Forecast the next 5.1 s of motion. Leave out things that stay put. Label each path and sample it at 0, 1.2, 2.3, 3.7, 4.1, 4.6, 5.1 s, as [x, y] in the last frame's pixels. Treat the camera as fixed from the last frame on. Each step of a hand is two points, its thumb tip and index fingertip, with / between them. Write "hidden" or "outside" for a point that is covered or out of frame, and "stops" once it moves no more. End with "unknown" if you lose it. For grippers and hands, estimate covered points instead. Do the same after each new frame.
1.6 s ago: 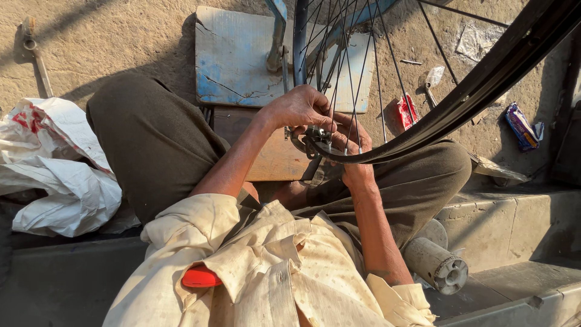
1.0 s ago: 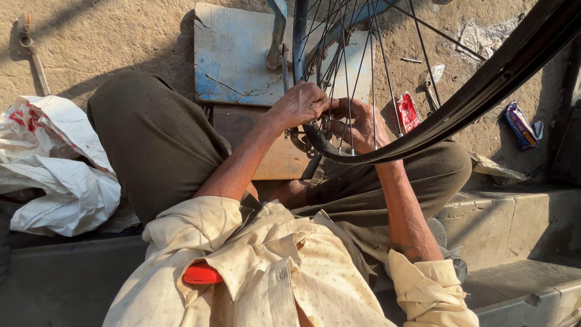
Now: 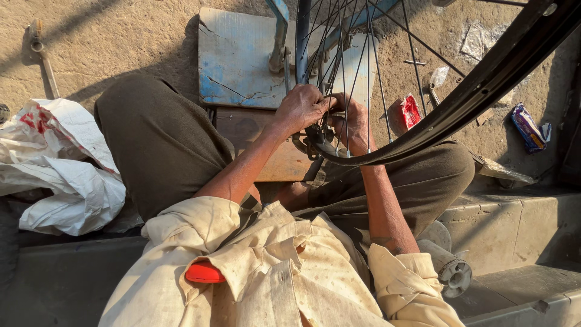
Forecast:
round metal spoke key: hidden [336, 131] [331, 123] [339, 164] [343, 164] [352, 161] [351, 160]
left hand: [336, 103]/[316, 117] [334, 133]/[339, 122] [335, 122]/[339, 116] [351, 86]/[337, 72] [336, 77]/[328, 51] [349, 93]/[337, 72] [358, 93]/[342, 78]
right hand: [326, 117]/[324, 102] [348, 141]/[354, 124] [347, 133]/[341, 121] [353, 160]/[348, 156] [356, 158]/[350, 149] [366, 153]/[361, 144] [364, 153]/[360, 145]

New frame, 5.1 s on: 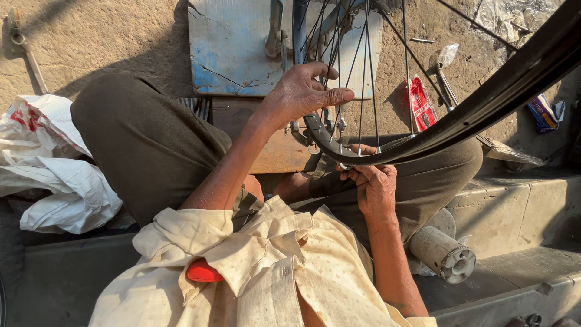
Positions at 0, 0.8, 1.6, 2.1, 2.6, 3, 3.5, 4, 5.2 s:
black spoked bicycle wheel: [409, 68] [404, 63] [345, 53] [343, 84] [369, 101] [381, 101] [378, 68] [385, 66] [370, 39]
round metal spoke key: [344, 165] [340, 162] [336, 160] [332, 167] [323, 165] [321, 161] [323, 158] stops
left hand: [348, 99]/[333, 78] [334, 93]/[323, 74] [290, 125]/[295, 118] [304, 172]/[312, 151] [320, 187]/[331, 121] [342, 165]/[365, 81] [363, 99]/[390, 10] [373, 101]/[395, 11] outside
right hand: [358, 158]/[353, 148] [355, 155]/[351, 145] [347, 162]/[344, 150] [343, 170]/[340, 159] [333, 169]/[330, 157] [331, 163]/[328, 153] [334, 160]/[330, 149] stops

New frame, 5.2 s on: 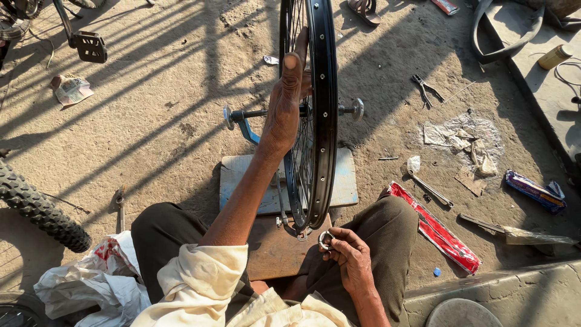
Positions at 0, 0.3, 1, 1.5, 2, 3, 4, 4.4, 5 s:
black spoked bicycle wheel: [309, 111] [306, 109] [312, 107] [316, 104] [321, 106] [346, 139] [328, 123] stops
round metal spoke key: [326, 241] [324, 240] [327, 241] [333, 244] [336, 248] [347, 241] hidden hidden hidden
left hand: [286, 72]/[306, 49] [288, 95]/[307, 62] [306, 185]/[309, 137] [327, 207]/[317, 156] [326, 220]/[323, 174] [235, 179]/[267, 172] [279, 180]/[284, 191] [271, 177]/[281, 190] [269, 176]/[279, 190]
right hand: [336, 240]/[332, 231] [334, 238]/[330, 230] [337, 239]/[333, 231] [340, 241]/[335, 232] [345, 243]/[339, 234] [365, 234]/[355, 228] [314, 160]/[319, 152] [296, 235]/[294, 223] [293, 230]/[294, 218]

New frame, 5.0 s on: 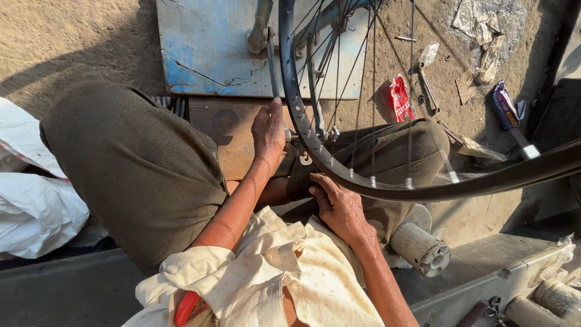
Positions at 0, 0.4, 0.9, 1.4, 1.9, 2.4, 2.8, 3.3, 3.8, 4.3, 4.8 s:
black spoked bicycle wheel: [404, 73] [404, 73] [404, 73] [403, 72] [412, 75] [413, 64] [413, 57] stops
left hand: [277, 99]/[283, 114] [276, 98]/[282, 117] [275, 100]/[284, 115] [270, 108]/[270, 112] [271, 115]/[269, 121] [278, 107]/[279, 113] [272, 108]/[276, 116] [273, 109]/[276, 115] [274, 108]/[277, 113] [274, 108]/[278, 116] [270, 110]/[275, 122]
right hand: [311, 192]/[312, 176] [311, 191]/[312, 174] [312, 192]/[313, 176] [330, 195]/[330, 181] [483, 211]/[482, 196] [346, 193]/[340, 176] [315, 189]/[317, 178] [331, 145]/[327, 150] [349, 135]/[346, 123] [343, 138]/[340, 129] [337, 147]/[338, 133]

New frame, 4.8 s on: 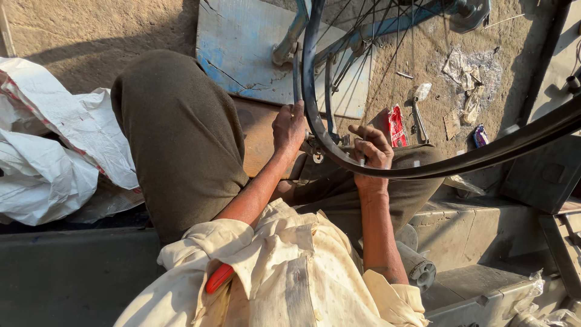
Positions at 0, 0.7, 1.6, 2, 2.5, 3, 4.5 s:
right hand: [359, 138]/[361, 127] [338, 168]/[351, 147] [338, 161]/[344, 147] [338, 160]/[344, 147] [337, 160]/[343, 148] [337, 160]/[342, 147] [365, 174]/[375, 160]

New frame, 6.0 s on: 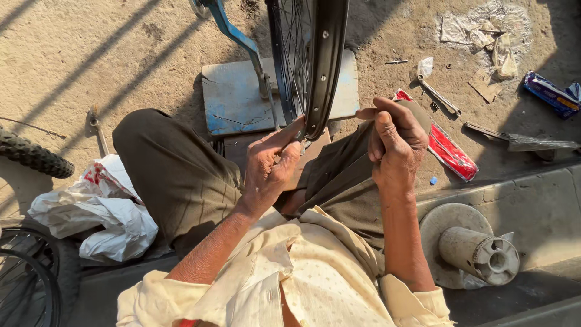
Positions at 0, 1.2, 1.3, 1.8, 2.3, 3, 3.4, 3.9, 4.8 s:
black spoked bicycle wheel: [307, 50] outside outside outside outside [292, 38] [302, 43] [314, 40] [322, 31]
round metal spoke key: hidden hidden hidden [253, 116] [272, 125] hidden hidden hidden hidden
left hand: [294, 144]/[302, 117] [300, 29]/outside [313, 24]/outside [282, 99]/[288, 75] [267, 110]/[283, 102] [259, 84]/[281, 110] [262, 44]/[279, 52] [280, 56]/[281, 61] [280, 68]/[280, 69]
right hand: [382, 115]/[379, 102] [350, 144]/[345, 135] [348, 142]/[343, 134] [339, 143]/[335, 134] [336, 142]/[333, 134] [332, 138]/[330, 132] [327, 132]/[326, 126] [318, 123]/[317, 120] [293, 90]/[297, 81]

